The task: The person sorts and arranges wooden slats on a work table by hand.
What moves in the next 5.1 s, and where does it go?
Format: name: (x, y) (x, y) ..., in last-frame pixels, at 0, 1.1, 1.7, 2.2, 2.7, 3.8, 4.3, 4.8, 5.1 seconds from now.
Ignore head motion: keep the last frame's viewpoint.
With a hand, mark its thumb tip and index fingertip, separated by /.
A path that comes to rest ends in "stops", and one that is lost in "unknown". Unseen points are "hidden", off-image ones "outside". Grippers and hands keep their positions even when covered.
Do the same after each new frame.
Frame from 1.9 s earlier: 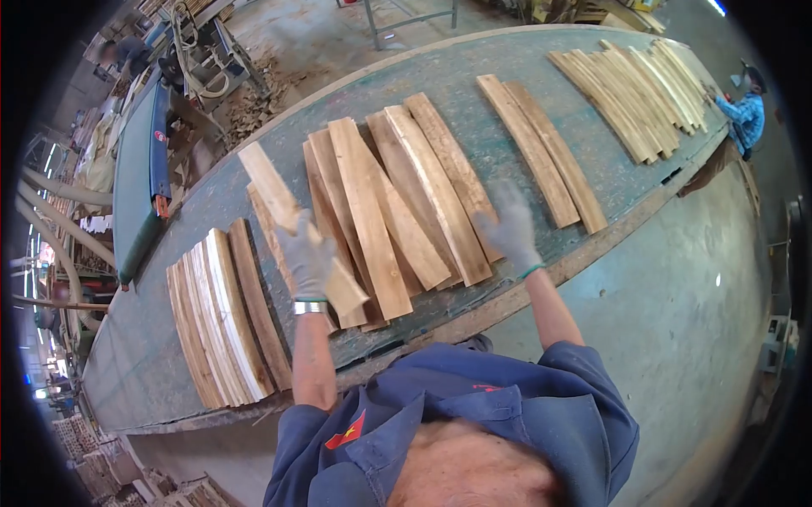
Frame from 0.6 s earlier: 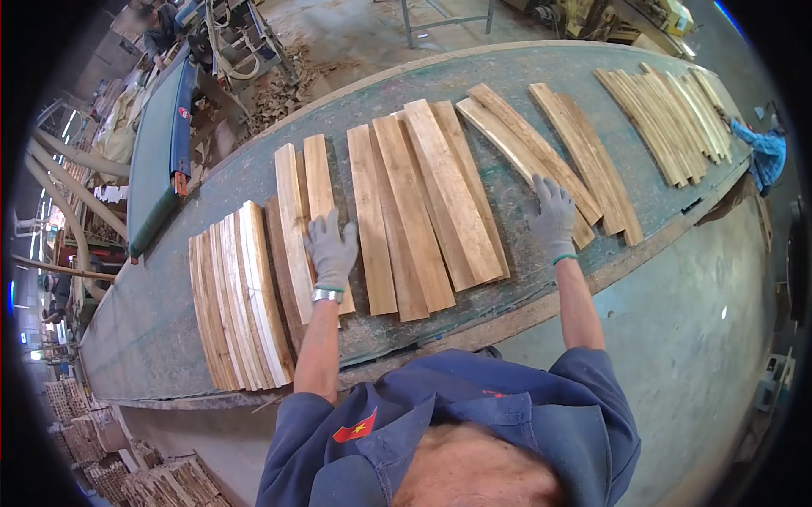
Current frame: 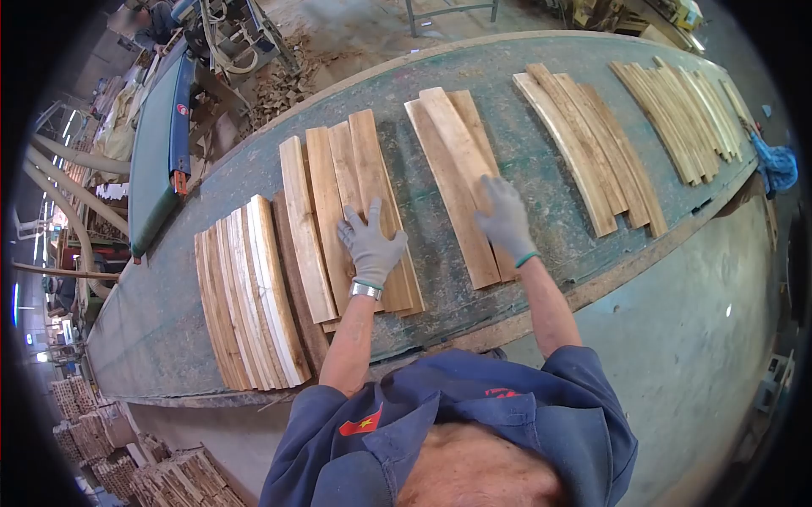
dark brown wooden slat: (294, 281) (294, 281) (302, 303) (317, 275) (332, 253) (336, 243) (323, 259) stops
pale wooden slat: (306, 231) (306, 231) (306, 231) (336, 219) (370, 216) (351, 241) (341, 246) stops
knotty tan wooden slat: hidden hidden hidden (341, 228) (379, 230) (373, 234) stops
light tan wooden slat: (327, 221) (327, 221) (327, 221) (363, 208) (440, 198) (433, 204) stops
wide light wooden slat: (467, 165) (489, 184) (537, 163) (561, 141) (587, 147) hidden hidden hidden hidden
tan wooden slat: (482, 158) (508, 176) (554, 159) (577, 138) (603, 144) hidden hidden hidden hidden
tan wooden slat: (355, 213) (376, 205) (440, 175) (513, 148) (519, 152) stops
golden wooden slat: (382, 209) (401, 190) (463, 171) (533, 142) stops
white-edged wooden slat: hidden hidden hidden hidden hidden (278, 287) (278, 287) (349, 251) (348, 241)
left hand: (398, 234)/(376, 198) (404, 233)/(385, 205) (291, 210)/(277, 196) (345, 215)/(320, 199) (410, 241)/(383, 200) (328, 233)/(339, 219) (262, 320)/(245, 301) (307, 314)/(294, 283) (298, 288)/(279, 259)
right hand: (478, 211)/(488, 178) (403, 282)/(410, 240) (438, 208)/(432, 188) (482, 169)/(489, 149) (446, 235)/(459, 208) (320, 329)/(313, 300) (276, 330)/(291, 290) (352, 284)/(358, 257) (344, 281)/(346, 259)

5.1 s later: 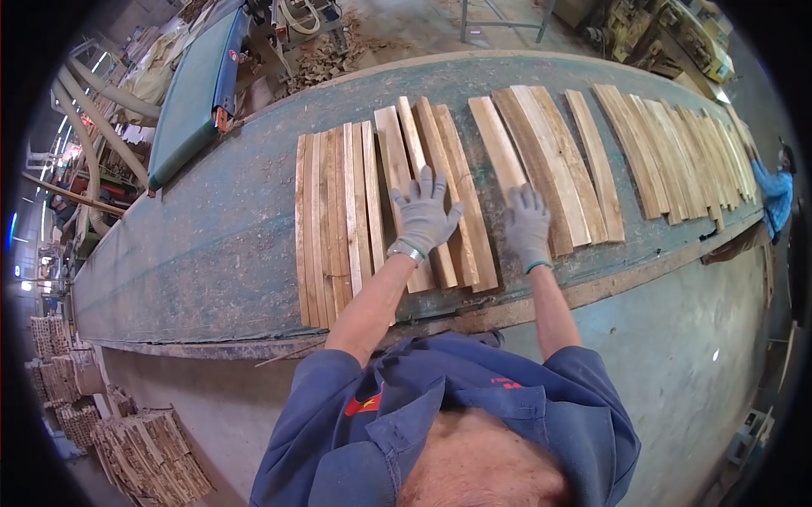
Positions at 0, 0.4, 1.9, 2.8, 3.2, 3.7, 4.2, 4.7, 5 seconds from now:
bundle of wooden slats: (362, 218) (340, 224) (340, 224) (341, 226) (321, 233) (240, 266) (260, 249) (260, 248) (262, 255)
honey-brown wooden slat: hidden hidden hidden hidden hidden (239, 260) (309, 229) (295, 231) (312, 238)
reddish-brown wooden slat: hidden hidden hidden hidden hidden hidden (259, 246) (270, 226) (283, 225)
left hand: (461, 206)/(440, 174) (472, 207)/(462, 178) (437, 199)/(440, 182) (328, 217)/(304, 192) (280, 262)/(265, 238) (208, 280)/(191, 268) (274, 270)/(265, 239) (282, 258)/(267, 228) (286, 291)/(279, 257)
right hand: (504, 211)/(513, 190) (480, 219)/(490, 196) (437, 231)/(446, 203) (355, 253)/(379, 223) (320, 258)/(332, 226) (248, 262)/(255, 241) (325, 236)/(334, 218) (303, 269)/(303, 249) (314, 278)/(315, 251)

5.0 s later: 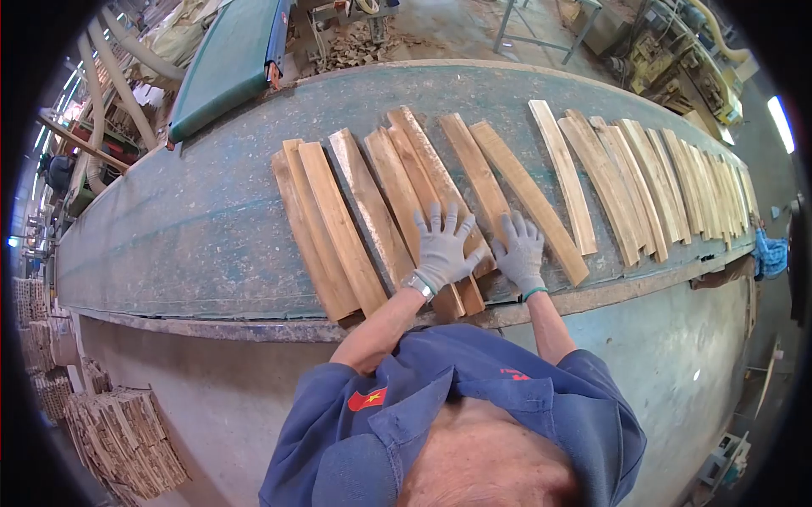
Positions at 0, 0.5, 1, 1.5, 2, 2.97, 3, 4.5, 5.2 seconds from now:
bundle of wooden slats: (409, 213) (398, 205) (398, 204) (409, 198) (435, 187) (436, 186) (442, 186) (606, 163) (606, 163)
honey-brown wooden slat: (532, 200) (536, 196) (474, 188) (474, 188) (474, 188) (479, 182) (481, 180) (533, 176) hidden
reddish-brown wooden slat: (480, 181) (512, 182) (446, 181) (446, 181) (446, 181) (456, 175) (459, 174) (516, 169) hidden
small stack of tan wooden slats: (325, 231) (325, 231) (293, 227) (278, 220) (279, 218) (278, 219) (278, 218) (378, 201) (462, 172)
left hand: (481, 251)/(468, 214) (408, 196)/(395, 171) (310, 228)/(289, 208) (287, 223)/(271, 209) (289, 224)/(272, 209) (290, 228)/(270, 210) (290, 228)/(271, 210) (351, 208)/(344, 183) (452, 172)/(438, 149)
right hand: (495, 243)/(506, 215) (514, 225)/(537, 206) (379, 253)/(387, 214) (358, 246)/(360, 211) (381, 237)/(392, 206) (365, 216)/(358, 195) (371, 214)/(363, 194) (494, 256)/(531, 256) (540, 304)/(553, 323)

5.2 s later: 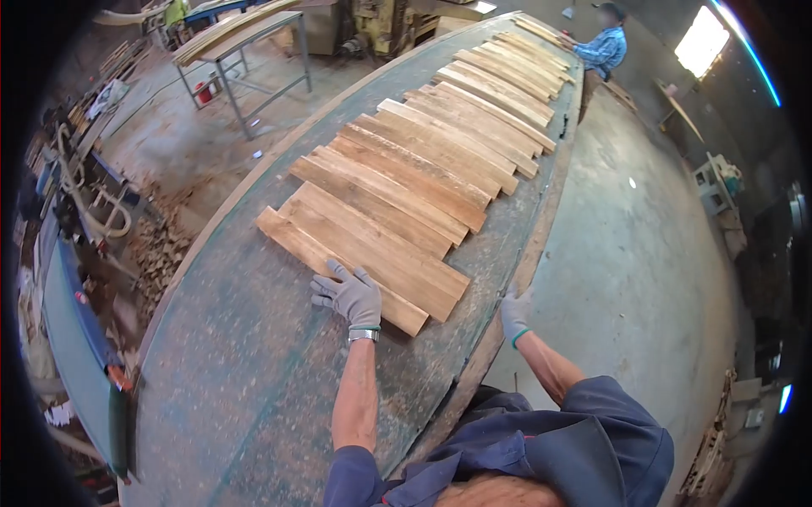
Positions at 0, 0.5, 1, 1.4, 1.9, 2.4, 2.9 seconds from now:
small stack of tan wooden slats: (362, 257) (403, 203) (424, 180) stops
left hand: (358, 269)/(328, 261) (403, 210)/(380, 201) (424, 211)/(403, 193) (351, 438)/(335, 425) outside outside outside
right hand: (512, 283)/(532, 283) (508, 295)/(529, 290) (500, 304)/(522, 303) (496, 306)/(518, 306) (490, 319)/(513, 320) (486, 329)/(506, 330) (481, 331)/(496, 334)

